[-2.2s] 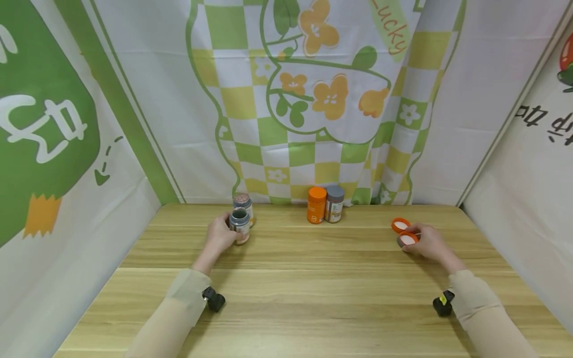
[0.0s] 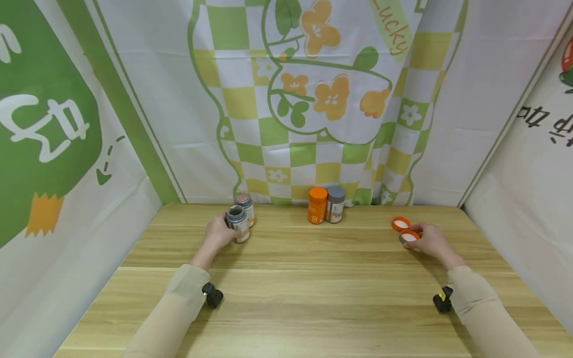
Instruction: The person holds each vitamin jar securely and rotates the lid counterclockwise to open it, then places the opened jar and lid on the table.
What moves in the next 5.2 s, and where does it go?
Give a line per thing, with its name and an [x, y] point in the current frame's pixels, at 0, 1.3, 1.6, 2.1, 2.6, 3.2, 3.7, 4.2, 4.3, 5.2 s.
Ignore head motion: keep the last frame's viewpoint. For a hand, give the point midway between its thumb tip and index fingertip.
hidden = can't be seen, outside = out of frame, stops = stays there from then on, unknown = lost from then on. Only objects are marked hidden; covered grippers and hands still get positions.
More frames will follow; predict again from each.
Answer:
left hand: [232, 224] [230, 222] [228, 223] [225, 225] [238, 222] [257, 219] [270, 216] [280, 213] [282, 212] [300, 207]
right hand: [396, 235] [396, 235] [398, 235] [396, 233] [387, 232] [372, 229] [363, 228] [357, 226] stops

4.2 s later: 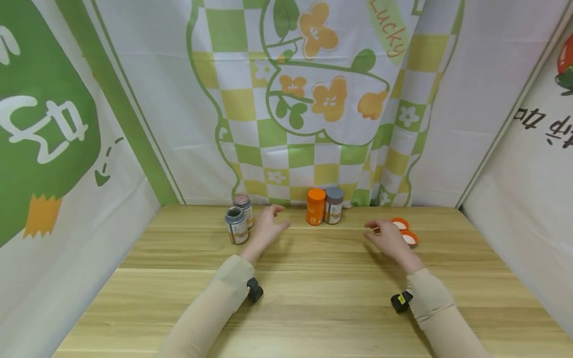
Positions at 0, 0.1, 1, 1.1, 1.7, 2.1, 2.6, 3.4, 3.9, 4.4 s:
orange vitamin jar: [315, 207] [315, 207] [315, 207] [315, 207] [315, 208] [315, 208] [314, 209] [312, 209] [312, 212] [313, 218]
left hand: [279, 214] [281, 213] [298, 208] [300, 208] unknown
right hand: [355, 227] [354, 227] [351, 226] [351, 226] [352, 226] [352, 226] [351, 226] [343, 226] [338, 223] [335, 222]

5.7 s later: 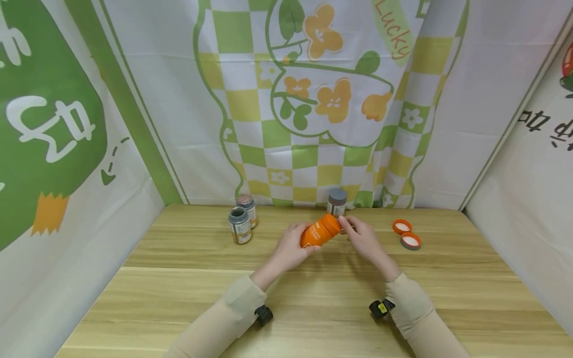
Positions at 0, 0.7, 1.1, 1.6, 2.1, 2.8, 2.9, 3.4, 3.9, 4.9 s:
orange vitamin jar: [321, 232] [324, 235] [326, 238] [327, 240] stops
left hand: [308, 235] [311, 238] [313, 240] [314, 241] [315, 242] [317, 244] [317, 245] [317, 244] stops

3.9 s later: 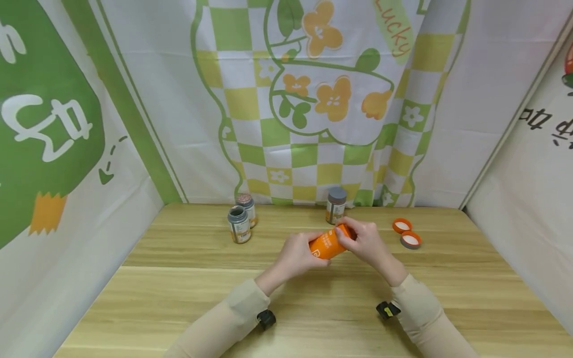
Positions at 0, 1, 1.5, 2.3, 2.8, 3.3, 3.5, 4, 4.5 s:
left hand: [321, 246] [320, 247] [318, 244] [310, 240] stops

